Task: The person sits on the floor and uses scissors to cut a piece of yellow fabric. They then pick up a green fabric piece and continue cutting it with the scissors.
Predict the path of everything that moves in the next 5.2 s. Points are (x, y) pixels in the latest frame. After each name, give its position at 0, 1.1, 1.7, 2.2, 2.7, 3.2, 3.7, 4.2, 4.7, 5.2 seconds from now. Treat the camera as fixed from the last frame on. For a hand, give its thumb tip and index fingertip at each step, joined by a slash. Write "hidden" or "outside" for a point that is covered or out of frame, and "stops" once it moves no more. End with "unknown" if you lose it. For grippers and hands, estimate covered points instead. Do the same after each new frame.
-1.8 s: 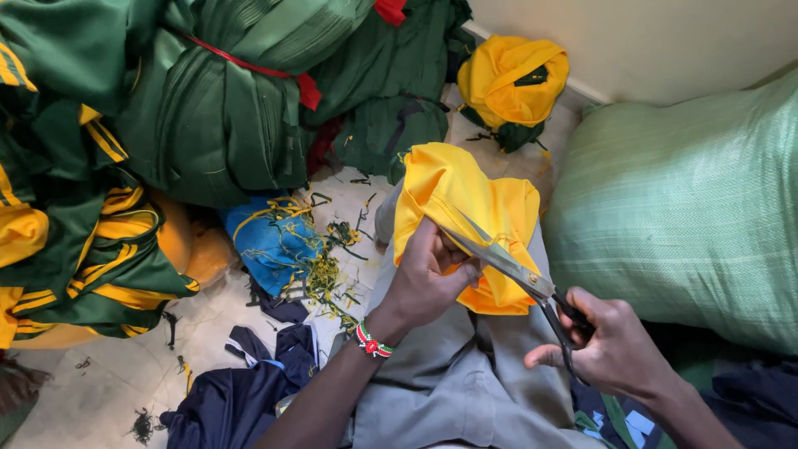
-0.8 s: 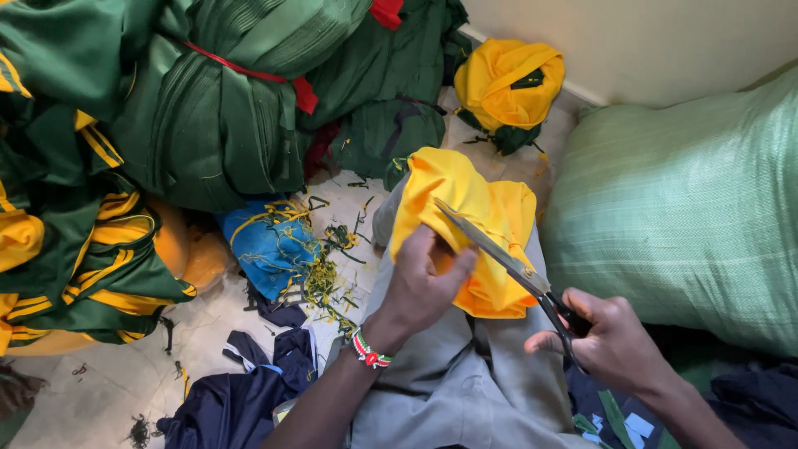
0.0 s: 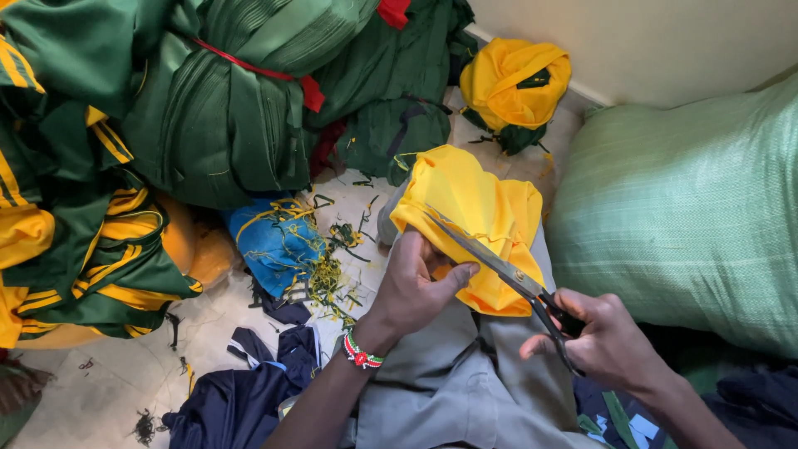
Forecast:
large black-handled scissors: (524, 282) (523, 278) (519, 284) (530, 288) (532, 275) (538, 275) (531, 273) (537, 263) (518, 210) (754, 243)
yellow fabric piece with green cuff: (474, 224) (479, 226) (477, 222) (477, 225) (478, 224) (484, 225) (483, 225) (479, 225) (467, 220) (569, 256)
left hand: (470, 273)/(457, 238) (474, 269)/(467, 240) (461, 275)/(451, 244) (442, 236)/(451, 233) (457, 241)/(459, 224) (457, 246)/(467, 225) (460, 249)/(468, 237) (468, 247)/(473, 236) (443, 247)/(409, 206) (559, 346)/(575, 337)
right hand: (520, 360)/(564, 340) (519, 373)/(567, 336) (521, 373)/(568, 341) (528, 364)/(574, 348) (522, 354)/(567, 333) (531, 356)/(584, 334) (522, 355)/(574, 326) (528, 321)/(577, 319) (514, 267)/(529, 260) (690, 292)/(709, 296)

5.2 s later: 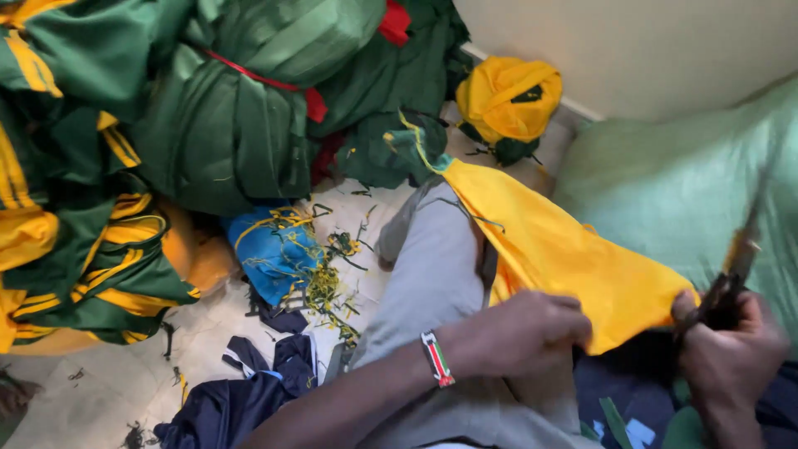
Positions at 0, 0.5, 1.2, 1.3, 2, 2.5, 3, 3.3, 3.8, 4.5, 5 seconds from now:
large black-handled scissors: (741, 253) (553, 238) (524, 216) (528, 213) (544, 274) (527, 265) (536, 224) (539, 202) (607, 240) (628, 275) (512, 189)
yellow fabric piece with green cuff: (564, 264) (522, 245) (506, 240) (505, 240) (514, 247) (507, 243) (507, 243) (514, 238) (532, 242) (525, 236) (517, 226)
left hand: (555, 350)/(570, 342) (460, 219)/(469, 222) (463, 218)/(461, 219) (450, 214)/(455, 220) (420, 251)/(429, 244) (423, 258)/(432, 249) (383, 228)/(367, 216) (413, 171)/(409, 185) (412, 158)/(415, 167) (415, 231)/(408, 250) (440, 168)/(455, 193)
right hand: (681, 301)/(699, 304) (524, 299)/(542, 288) (506, 277)/(533, 280) (510, 277)/(533, 280) (553, 345)/(606, 322) (583, 312)/(595, 294) (521, 289)/(560, 284) (539, 266)/(552, 255) (596, 300)/(609, 287) (618, 331)/(642, 340) (525, 242)/(537, 236)

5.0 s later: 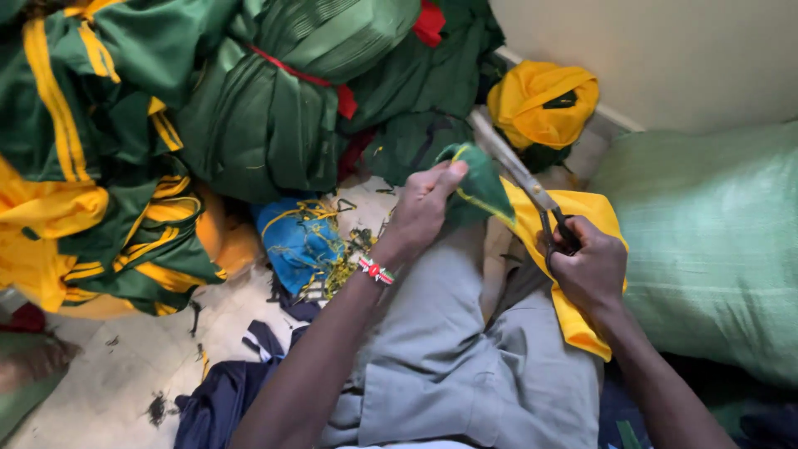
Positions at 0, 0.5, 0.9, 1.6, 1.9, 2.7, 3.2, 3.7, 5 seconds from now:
large black-handled scissors: (536, 192) (590, 198) (518, 178) (520, 176) (516, 175) (544, 251) (525, 245) (516, 246) (555, 258)
yellow fabric piece with green cuff: (539, 227) (559, 244) (523, 233) (516, 228) (515, 228) (529, 228) (528, 226) (528, 224) (535, 231)
left hand: (464, 165)/(478, 191) (455, 218)/(447, 190) (458, 213)/(451, 192) (435, 223)/(443, 229) (457, 235)/(449, 217) (431, 221)/(436, 221) (436, 219)/(436, 227) (436, 219)/(436, 225) (452, 247)/(442, 242)
right hand: (546, 247)/(559, 241) (581, 251)/(597, 256) (528, 229)/(538, 227) (522, 221)/(538, 225) (525, 225)/(536, 225) (591, 301)/(612, 291) (577, 299)/(596, 281) (573, 289)/(589, 280) (565, 321)/(614, 322)

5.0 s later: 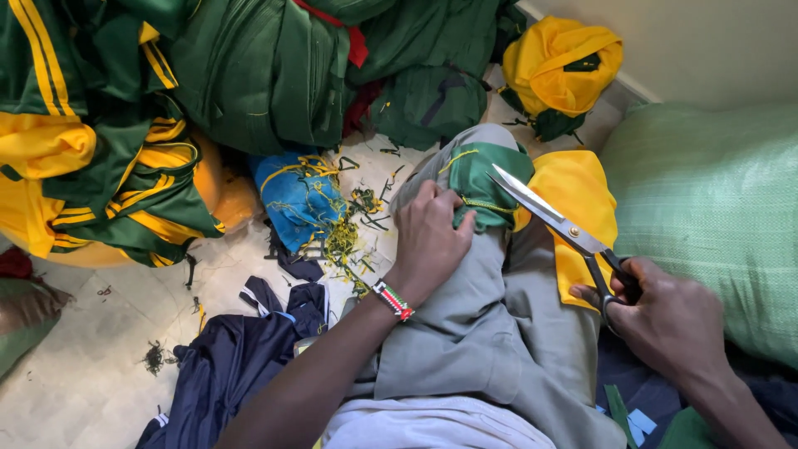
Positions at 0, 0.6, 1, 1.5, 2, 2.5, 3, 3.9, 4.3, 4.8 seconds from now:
large black-handled scissors: (574, 233) (561, 241) (551, 252) (576, 236) (564, 221) (563, 223) (530, 215) (588, 269) (603, 267) (599, 294)
yellow fabric piece with green cuff: (556, 203) (558, 199) (556, 199) (555, 201) (555, 201) (548, 192) (520, 182) (587, 214) stops
left hand: (469, 215)/(458, 210) (442, 202)/(446, 205) (446, 204)/(451, 207) (417, 196)/(412, 167) (433, 202)/(440, 199) (435, 208)/(443, 201) (411, 202)/(416, 203) (491, 216)/(497, 216) (436, 193)/(443, 192) (499, 230)/(506, 229)
right hand: (580, 298)/(629, 301) (604, 295)/(631, 283) (613, 312)/(626, 290) (591, 299)/(625, 294) (557, 281)/(599, 297) (565, 284)/(609, 295) (544, 281)/(581, 264) (620, 323)/(657, 328) (633, 336)/(656, 329) (645, 366)/(655, 346)

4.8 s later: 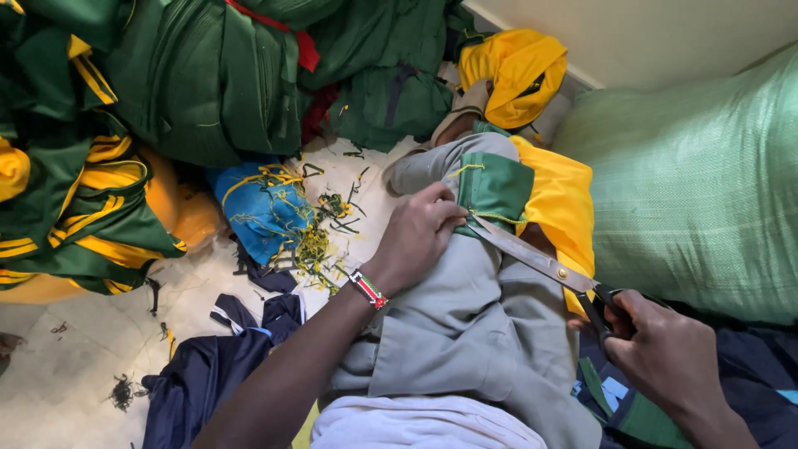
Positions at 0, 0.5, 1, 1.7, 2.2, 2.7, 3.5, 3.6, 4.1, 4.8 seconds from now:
large black-handled scissors: (561, 273) (553, 273) (546, 272) (568, 277) (606, 288) (601, 160) (546, 114) (550, 114) (563, 111) (575, 130)
yellow fabric piece with green cuff: (544, 202) (546, 202) (543, 204) (537, 192) (557, 201) (556, 180) (558, 207) (559, 207) (573, 208) (587, 224)
left hand: (457, 220)/(464, 218) (449, 223)/(455, 222) (454, 224)/(459, 224) (462, 193)/(458, 198) (532, 200)/(532, 172) (544, 209)/(531, 170) (485, 156)/(489, 145) (483, 156)/(487, 148) (524, 178)/(521, 170) (533, 183)/(534, 180)
right hand: (608, 336)/(616, 316) (585, 330)/(611, 319) (594, 327)/(606, 317) (562, 345)/(603, 341) (595, 363)/(633, 366) (549, 222)/(573, 208) (524, 171)/(531, 170) (526, 170)/(532, 167) (538, 169)/(542, 166) (537, 180)/(548, 177)

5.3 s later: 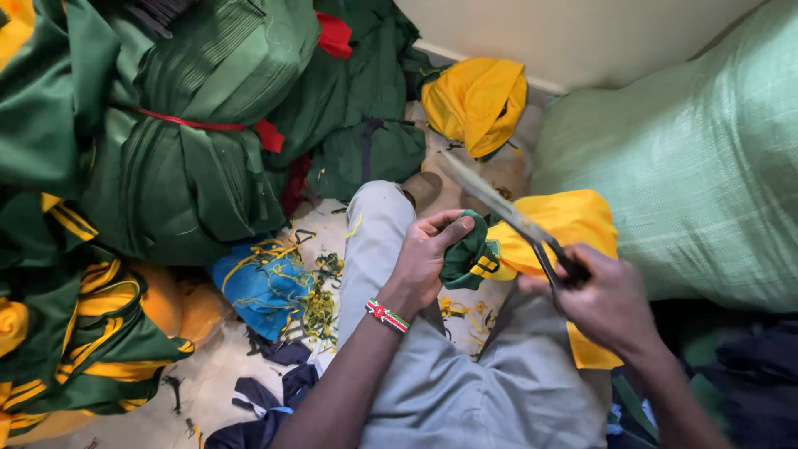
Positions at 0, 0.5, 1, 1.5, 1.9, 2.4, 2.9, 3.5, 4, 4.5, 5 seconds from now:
large black-handled scissors: (526, 227) (533, 143) (520, 148) (550, 148) (543, 146) (511, 155) (526, 162) (545, 153) (515, 160) (527, 152) (508, 159)
yellow fabric piece with green cuff: (555, 237) (576, 238) (583, 237) (590, 243) (585, 245) stops
left hand: (469, 224)/(475, 217) (493, 223)/(494, 217) (479, 217)/(480, 215) (469, 228)/(476, 204) (477, 236)/(478, 213) (469, 215)/(472, 208) (462, 216)/(465, 213) (470, 217)/(471, 217) (476, 222)/(475, 221) stops
right hand: (526, 284)/(562, 283) (495, 214)/(520, 216) (483, 212)/(505, 210) (501, 212)/(529, 216) (495, 207)/(520, 210) (479, 216)/(500, 218) (477, 222)/(505, 226) (500, 209)/(517, 211) (482, 224)/(499, 219) (497, 224)/(510, 216) (483, 229)/(495, 220)

